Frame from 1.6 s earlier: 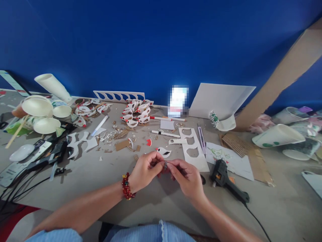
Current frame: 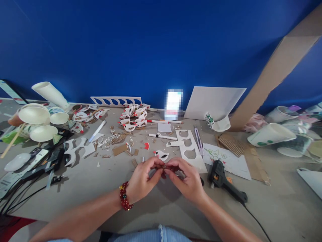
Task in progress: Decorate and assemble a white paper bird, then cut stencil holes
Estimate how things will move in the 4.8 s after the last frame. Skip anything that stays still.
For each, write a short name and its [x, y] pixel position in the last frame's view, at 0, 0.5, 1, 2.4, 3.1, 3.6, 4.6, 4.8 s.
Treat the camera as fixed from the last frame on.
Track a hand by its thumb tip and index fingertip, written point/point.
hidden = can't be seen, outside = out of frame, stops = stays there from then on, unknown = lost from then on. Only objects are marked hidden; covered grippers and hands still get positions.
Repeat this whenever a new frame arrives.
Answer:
black hot glue gun: [221, 178] [221, 178] [221, 178] [221, 178] [223, 180] [274, 180] [191, 174] [189, 173]
tiny cardboard piece: [164, 168] [163, 168] [163, 167] [165, 167] [162, 161] stops
left hand: [161, 170]/[165, 167] [159, 171]/[164, 170] [158, 170]/[163, 163] [161, 168]/[165, 170] [159, 163]/[161, 165] [162, 164]/[162, 166] [161, 161]/[160, 164] [160, 161]/[160, 164]
right hand: [169, 170]/[167, 168] [168, 171]/[166, 170] [167, 169]/[165, 170] [168, 167]/[169, 169] [228, 187]/[228, 176] [275, 187]/[250, 177] [181, 180]/[180, 191] [181, 180]/[181, 190]

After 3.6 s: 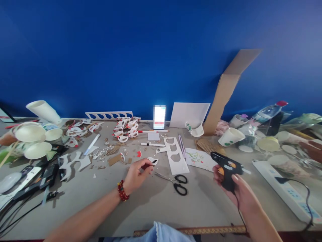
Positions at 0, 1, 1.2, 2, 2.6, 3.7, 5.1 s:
black hot glue gun: [227, 168] [173, 171] [173, 171] [173, 171] [174, 172] [201, 166] [196, 176]
tiny cardboard piece: [153, 165] [151, 164] [152, 164] [151, 165] [152, 165] [150, 163] [143, 162]
left hand: [152, 167]/[152, 169] [150, 163]/[150, 166] [150, 163]/[151, 166] [150, 165]/[151, 167] [150, 165]/[152, 168] [148, 165]/[149, 166] [142, 162]/[141, 165]
right hand: [228, 173]/[216, 169] [167, 177]/[167, 187] [166, 176]/[168, 185] [165, 176]/[170, 187] [166, 176]/[171, 188] [198, 173]/[201, 166] [151, 162]/[152, 161]

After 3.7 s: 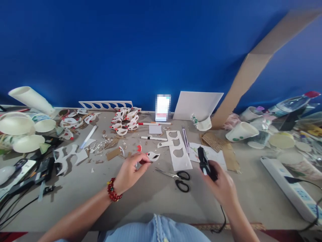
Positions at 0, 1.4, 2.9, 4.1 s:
black hot glue gun: [206, 164] [201, 175] stops
tiny cardboard piece: [151, 162] [143, 160] [144, 161] [146, 163]
left hand: [149, 163]/[149, 165] [141, 160]/[140, 163] [145, 161]/[143, 164] [146, 163]/[144, 165]
right hand: [203, 171]/[206, 164] [152, 160]/[153, 158] [152, 162]/[153, 161] [152, 163]/[153, 163]

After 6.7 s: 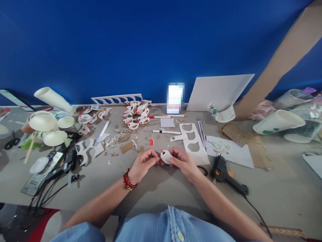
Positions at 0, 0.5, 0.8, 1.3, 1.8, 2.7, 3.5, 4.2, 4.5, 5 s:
white paper bird: [167, 157] [167, 155] [168, 153] [170, 149] stops
tiny cardboard piece: hidden hidden hidden [149, 154] [154, 157] [162, 161] stops
left hand: [159, 158]/[158, 161] [157, 156]/[159, 159] [153, 150]/[154, 153] [151, 157]/[146, 155] [154, 158]/[153, 161] [161, 165]/[160, 166] [159, 161]/[161, 168] [162, 163]/[161, 168] [161, 162]/[160, 167] [162, 163]/[161, 162]
right hand: [167, 159]/[168, 158] [167, 158]/[168, 157] [169, 155]/[169, 150] [172, 151]/[170, 146] [172, 153]/[168, 152] [165, 163]/[165, 162] stops

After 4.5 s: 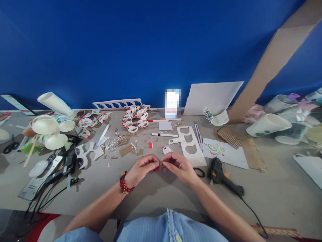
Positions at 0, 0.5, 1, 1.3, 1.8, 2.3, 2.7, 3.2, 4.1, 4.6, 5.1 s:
tiny cardboard piece: [161, 163] [161, 162] [161, 162] [161, 162] [163, 171] [162, 163] stops
left hand: [159, 163]/[159, 168] [160, 164]/[159, 163] [161, 163]/[160, 165] [160, 163]/[159, 165] [163, 171]/[161, 173] [161, 165]/[159, 167] [160, 164]/[159, 167] stops
right hand: [164, 163]/[162, 162] [164, 163]/[163, 162] [163, 161]/[162, 162] [162, 163]/[162, 163] [164, 172]/[164, 171] [162, 165]/[164, 166] [162, 165]/[162, 165] [163, 164]/[161, 165] [165, 165]/[159, 164] [164, 165]/[161, 163] [163, 165]/[163, 165]

